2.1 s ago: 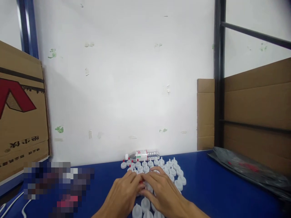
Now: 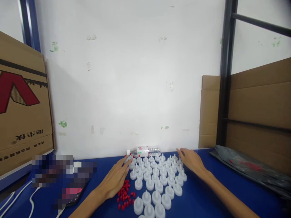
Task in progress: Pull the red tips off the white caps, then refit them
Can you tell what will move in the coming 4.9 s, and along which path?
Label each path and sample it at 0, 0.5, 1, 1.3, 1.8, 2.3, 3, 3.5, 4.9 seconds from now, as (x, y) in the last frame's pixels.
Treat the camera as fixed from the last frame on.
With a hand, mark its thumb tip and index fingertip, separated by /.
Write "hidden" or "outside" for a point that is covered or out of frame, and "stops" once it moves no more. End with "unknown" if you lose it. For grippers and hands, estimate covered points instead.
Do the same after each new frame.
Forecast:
white nozzle cap: (131, 165) (125, 163) (137, 169) (147, 174) (181, 152) hidden hidden hidden hidden
white nozzle cap: (125, 160) (125, 160) (125, 160) (125, 160) (125, 160) (125, 160) (120, 166) (134, 161) (181, 154)
small red tip: (125, 156) (125, 156) (125, 156) (125, 156) (125, 156) (125, 156) (119, 160) hidden hidden
left hand: (128, 168)/(133, 159) (122, 161)/(123, 163) (143, 185)/(142, 188) (137, 169)/(134, 184) (126, 166)/(125, 171) (123, 162)/(126, 167) (120, 162)/(120, 163) (131, 162)/(129, 166) (123, 166)/(125, 168)
right hand: (177, 154)/(181, 154) (179, 147)/(179, 150) (140, 199)/(136, 174) (153, 173)/(146, 171) (178, 148)/(179, 150) (178, 155)/(180, 153) (177, 150)/(179, 159) (150, 172)/(150, 153) (179, 151)/(180, 150)

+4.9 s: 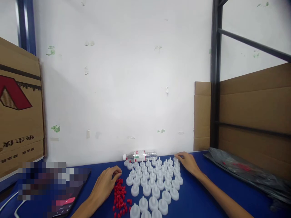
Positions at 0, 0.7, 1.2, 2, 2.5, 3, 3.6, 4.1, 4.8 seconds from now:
white nozzle cap: (127, 163) (127, 163) (127, 162) (140, 167) (152, 167) (183, 154) (181, 159) hidden hidden
white nozzle cap: (130, 166) (130, 166) (130, 166) (130, 166) (130, 166) (130, 166) (130, 166) (131, 165) (145, 175)
left hand: (119, 173)/(122, 175) (120, 161)/(123, 158) (125, 161)/(127, 162) (135, 168)/(137, 169) (131, 171)/(135, 179) (116, 165)/(117, 170) (122, 172)/(124, 172) (132, 161)/(131, 164) (144, 167)/(141, 179)
right hand: (175, 155)/(176, 154) (175, 149)/(173, 156) (174, 146)/(174, 152) (147, 178)/(145, 159) (153, 168)/(148, 163) (181, 154)/(182, 151) (179, 157)/(180, 155) (175, 150)/(177, 148) (148, 176)/(141, 172)

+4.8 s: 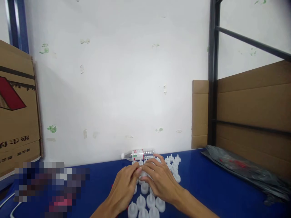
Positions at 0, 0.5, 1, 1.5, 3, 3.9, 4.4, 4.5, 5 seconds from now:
white nozzle cap: (142, 174) (185, 148) (179, 155) hidden hidden hidden hidden hidden hidden
white nozzle cap: (134, 164) (134, 164) (134, 164) (134, 164) (142, 181) (180, 155) hidden hidden hidden
left hand: (141, 166)/(138, 178) (119, 162)/(120, 166) (124, 173)/(124, 174) (128, 159)/(129, 161) (138, 178)/(139, 185) (118, 171)/(122, 171) (126, 170)/(129, 175) (126, 169)/(128, 177) (125, 169)/(126, 179)
right hand: (145, 174)/(139, 171) (179, 146)/(180, 145) (177, 152)/(177, 150) (172, 152)/(171, 150) (137, 187)/(136, 180) (178, 154)/(179, 152) (174, 151)/(174, 149) (172, 152)/(172, 150) (171, 150)/(170, 156)

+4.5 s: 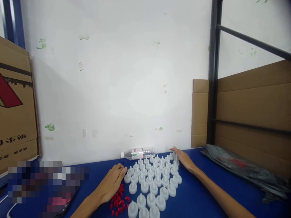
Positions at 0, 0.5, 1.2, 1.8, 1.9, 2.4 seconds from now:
left hand: (126, 168)/(128, 176) (125, 168)/(126, 178) (126, 170)/(128, 176) (104, 171)/(107, 167) (105, 171)/(108, 167) (106, 171)/(110, 166)
right hand: (172, 151)/(172, 150) (171, 149)/(170, 155) (170, 147)/(162, 153) (172, 156)/(172, 154) (171, 158)/(171, 155) (172, 160)/(171, 157)

